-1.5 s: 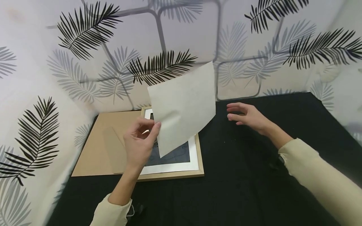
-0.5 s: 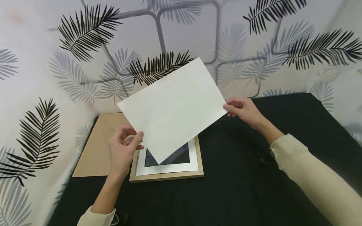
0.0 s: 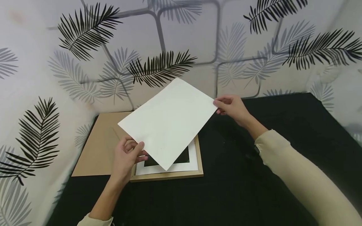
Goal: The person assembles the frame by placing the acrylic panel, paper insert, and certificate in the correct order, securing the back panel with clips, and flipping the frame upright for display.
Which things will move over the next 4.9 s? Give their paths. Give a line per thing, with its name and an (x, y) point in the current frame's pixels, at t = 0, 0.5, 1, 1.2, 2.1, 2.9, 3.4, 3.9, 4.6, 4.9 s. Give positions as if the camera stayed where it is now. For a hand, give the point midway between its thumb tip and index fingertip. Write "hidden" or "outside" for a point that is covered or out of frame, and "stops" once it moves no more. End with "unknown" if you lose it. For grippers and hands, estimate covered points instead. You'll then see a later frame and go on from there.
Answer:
white paper sheet: (169, 122) (163, 130) (164, 133) (166, 134) (170, 130) (167, 141) stops
left hand: (146, 140) (148, 145) (147, 150) (148, 149) (137, 148) (140, 153) (141, 154) stops
right hand: (212, 104) (204, 117) (201, 119) (199, 117) (201, 112) (195, 114) (192, 119) stops

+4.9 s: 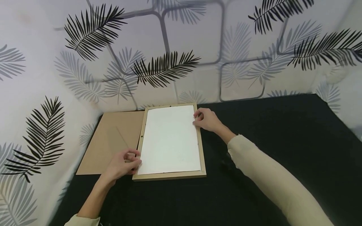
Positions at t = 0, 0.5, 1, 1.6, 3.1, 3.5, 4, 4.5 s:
left hand: (145, 155) (145, 155) (146, 156) (147, 157) (114, 154) (99, 160) (93, 162) (93, 165)
right hand: (194, 119) (192, 119) (187, 111) (188, 114) (196, 140) stops

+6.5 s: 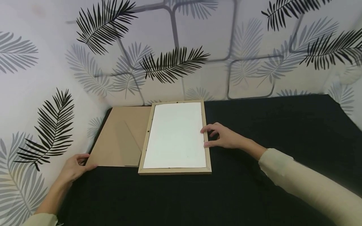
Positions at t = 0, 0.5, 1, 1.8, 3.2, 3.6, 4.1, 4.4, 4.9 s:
brown backing board with stand: (121, 136) (121, 136) (120, 135) (118, 133) (144, 124) (155, 128) (167, 132) (171, 133) (175, 134)
left hand: (101, 156) (101, 155) (102, 156) (96, 152) (123, 145) (133, 148) (146, 150) (148, 150) (151, 149)

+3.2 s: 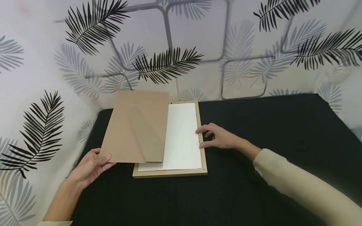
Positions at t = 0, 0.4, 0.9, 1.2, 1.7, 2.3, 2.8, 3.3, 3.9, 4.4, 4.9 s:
brown backing board with stand: (138, 126) (149, 130) (161, 134) (166, 135) (170, 135) stops
left hand: (116, 148) (127, 150) (140, 152) (142, 152) (146, 151) (146, 155) (145, 152) (148, 140) stops
right hand: (198, 137) (199, 132) (199, 133) (199, 133) (199, 133) (199, 133) (199, 133) (199, 133) (196, 123) (194, 112) (191, 109)

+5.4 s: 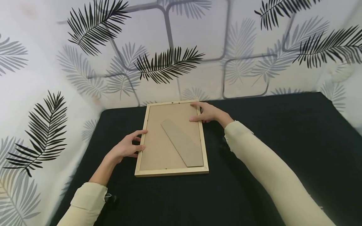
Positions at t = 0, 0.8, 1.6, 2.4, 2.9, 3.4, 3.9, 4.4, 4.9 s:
right hand: (191, 112) (195, 119) (198, 119) (198, 119) (197, 119) (195, 119) (196, 120) (199, 131) (195, 127)

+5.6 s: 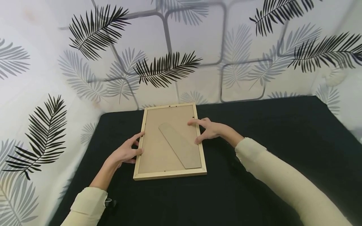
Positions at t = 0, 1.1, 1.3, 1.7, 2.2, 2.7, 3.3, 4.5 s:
left hand: (148, 139) (157, 149) (163, 157) (166, 159) (168, 158) stops

